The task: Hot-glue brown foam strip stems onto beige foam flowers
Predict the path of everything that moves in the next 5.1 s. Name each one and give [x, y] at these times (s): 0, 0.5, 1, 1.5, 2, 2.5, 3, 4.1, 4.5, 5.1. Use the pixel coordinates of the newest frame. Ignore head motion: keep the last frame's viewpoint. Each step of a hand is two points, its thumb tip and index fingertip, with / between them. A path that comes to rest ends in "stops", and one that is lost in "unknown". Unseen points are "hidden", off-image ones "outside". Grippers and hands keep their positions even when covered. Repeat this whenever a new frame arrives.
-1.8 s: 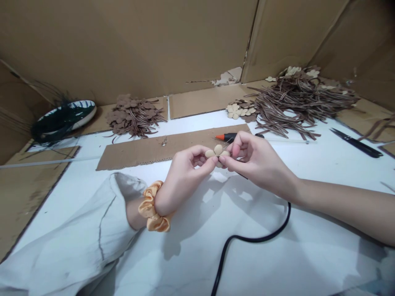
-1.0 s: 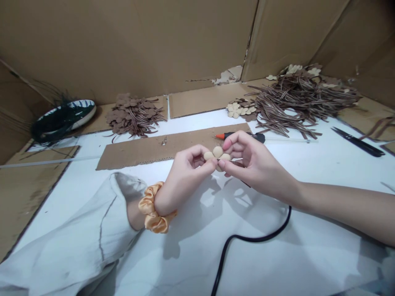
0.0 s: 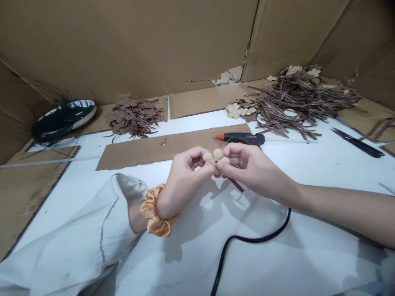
beige foam flower with brown stem: [216, 160] [219, 156] [212, 159] [201, 146] [202, 146] [211, 156] [213, 157] [209, 155] [205, 149] [194, 140]
left hand: [216, 164]/[212, 170] [219, 156]/[214, 166] [214, 155]/[206, 165] [203, 143]/[198, 155] [204, 143]/[198, 155] [210, 157]/[207, 163] [215, 157]/[211, 165] [208, 154]/[204, 165] [205, 150]/[203, 159] [197, 138]/[193, 150]
right hand: [214, 167]/[223, 167] [217, 162]/[220, 163] [211, 170]/[219, 171] [215, 155]/[218, 165] [216, 155]/[218, 166] [211, 164]/[219, 172] [215, 162]/[221, 171] [213, 172]/[219, 173] [213, 163]/[220, 167] [217, 152]/[217, 156]

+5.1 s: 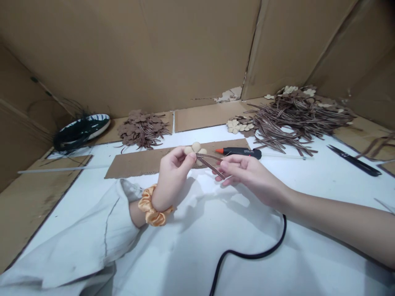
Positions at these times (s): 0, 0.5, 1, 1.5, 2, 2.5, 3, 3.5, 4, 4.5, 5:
beige foam flower with brown stem: [196, 154] [191, 154] [214, 174] [215, 173] [214, 164] [217, 169] [218, 170] [217, 167] [215, 171] [205, 163] [199, 155]
left hand: [199, 152]/[195, 162] [194, 154]/[190, 161] [217, 171]/[209, 182] [216, 172]/[212, 180] [213, 165]/[210, 177] [216, 170]/[210, 183] [216, 170]/[208, 184] [212, 166]/[207, 179] [209, 168]/[216, 168] [209, 161]/[206, 150] [206, 154]/[196, 147]
right hand: [216, 165]/[217, 169] [218, 159]/[219, 161] [213, 174]/[217, 174] [215, 178]/[218, 176] [212, 167]/[217, 166] [212, 172]/[218, 176] [216, 175]/[220, 180] [211, 180]/[214, 175] [222, 177]/[218, 176] [212, 174]/[208, 170] [212, 182]/[207, 182]

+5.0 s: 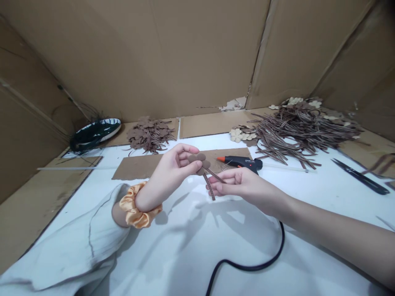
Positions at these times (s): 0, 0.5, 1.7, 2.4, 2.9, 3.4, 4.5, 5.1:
beige foam flower with brown stem: [199, 163] [197, 162] [196, 160] [130, 124] hidden hidden hidden hidden
beige foam flower: hidden hidden hidden hidden hidden [232, 132] [209, 153] [211, 156]
black and orange hot glue gun: [244, 163] [244, 163] [244, 163] [244, 163] [243, 165] [244, 159] [256, 147] [269, 150]
left hand: [206, 162]/[198, 154] [203, 161]/[195, 152] [198, 158]/[194, 149] [137, 123]/[138, 114] [99, 36]/[99, 53] [238, 122]/[235, 120] [212, 153]/[203, 158] [210, 156]/[206, 156]
right hand: [210, 189]/[206, 189] [209, 196]/[212, 189] [216, 173]/[213, 189] [249, 180]/[267, 191] [247, 176]/[255, 185] [248, 173]/[250, 180] [257, 161]/[261, 165] [257, 165]/[263, 171]

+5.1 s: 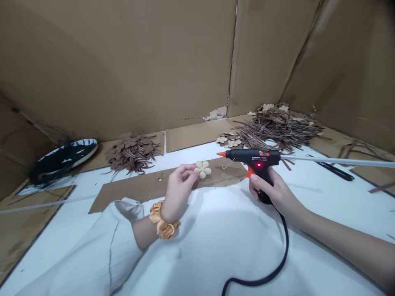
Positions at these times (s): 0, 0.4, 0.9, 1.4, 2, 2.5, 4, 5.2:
black and orange hot glue gun: [256, 159] [249, 171] [244, 177] [244, 178] [244, 177] [245, 178] [248, 180] [248, 168]
left hand: [202, 170]/[198, 170] [202, 171]/[200, 170] [205, 173]/[206, 170] [204, 172]/[205, 173] [203, 173]/[203, 171] [203, 173]/[202, 171] [202, 172]/[200, 170] [199, 169]/[195, 169]
right hand: [248, 174]/[254, 178] [244, 186]/[253, 202] [239, 191]/[244, 201] [239, 194]/[247, 204] [239, 194]/[234, 194] [238, 194]/[237, 198] [241, 196]/[239, 198] [242, 182]/[248, 189]

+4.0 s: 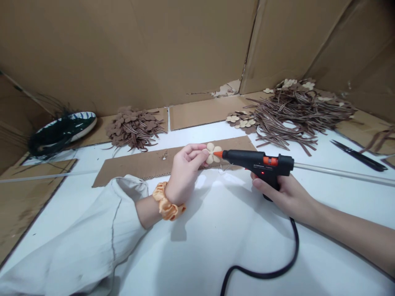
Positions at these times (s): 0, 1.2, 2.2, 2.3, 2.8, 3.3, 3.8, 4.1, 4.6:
beige foam flower: [213, 153] [207, 149] [204, 152] [204, 151] [204, 151] [206, 155] stops
black and orange hot glue gun: [262, 162] [264, 150] [267, 154] stops
brown foam strip: hidden hidden hidden hidden hidden [292, 92] [238, 167] [224, 173] [220, 178]
left hand: [209, 151]/[207, 149] [206, 147]/[201, 148] [197, 152]/[198, 145] [197, 151]/[198, 145] [196, 150]/[196, 144] [196, 147]/[198, 140] [205, 171]/[208, 164] [203, 175]/[207, 162] [216, 176]/[222, 184]
right hand: [252, 179]/[248, 181] [255, 164]/[259, 172] [260, 159]/[281, 175] [270, 146]/[289, 164] [272, 115]/[275, 111] [288, 95]/[286, 101] [230, 168]/[240, 173] [223, 179]/[233, 188] [219, 179]/[224, 185]

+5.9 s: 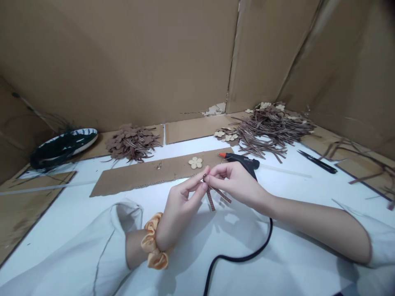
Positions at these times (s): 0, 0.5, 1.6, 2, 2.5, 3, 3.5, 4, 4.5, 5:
brown foam strip: [208, 183] [209, 182] [208, 187] [208, 188] [206, 188] [206, 190] [208, 190] stops
left hand: [208, 183]/[209, 167] [205, 175]/[205, 179] [205, 175]/[203, 182] [203, 175]/[201, 183] [200, 179]/[200, 188] [200, 178]/[198, 188] [201, 176]/[199, 187] [200, 178]/[200, 189] [202, 179]/[202, 190] [202, 181]/[201, 190]
right hand: [205, 180]/[208, 188] [206, 182]/[210, 190] [209, 188]/[210, 196] [209, 188]/[213, 196] [202, 187]/[203, 188] [203, 188]/[207, 192] [203, 188]/[207, 191] [200, 188]/[203, 187] [203, 186]/[207, 189] [204, 185]/[207, 190]

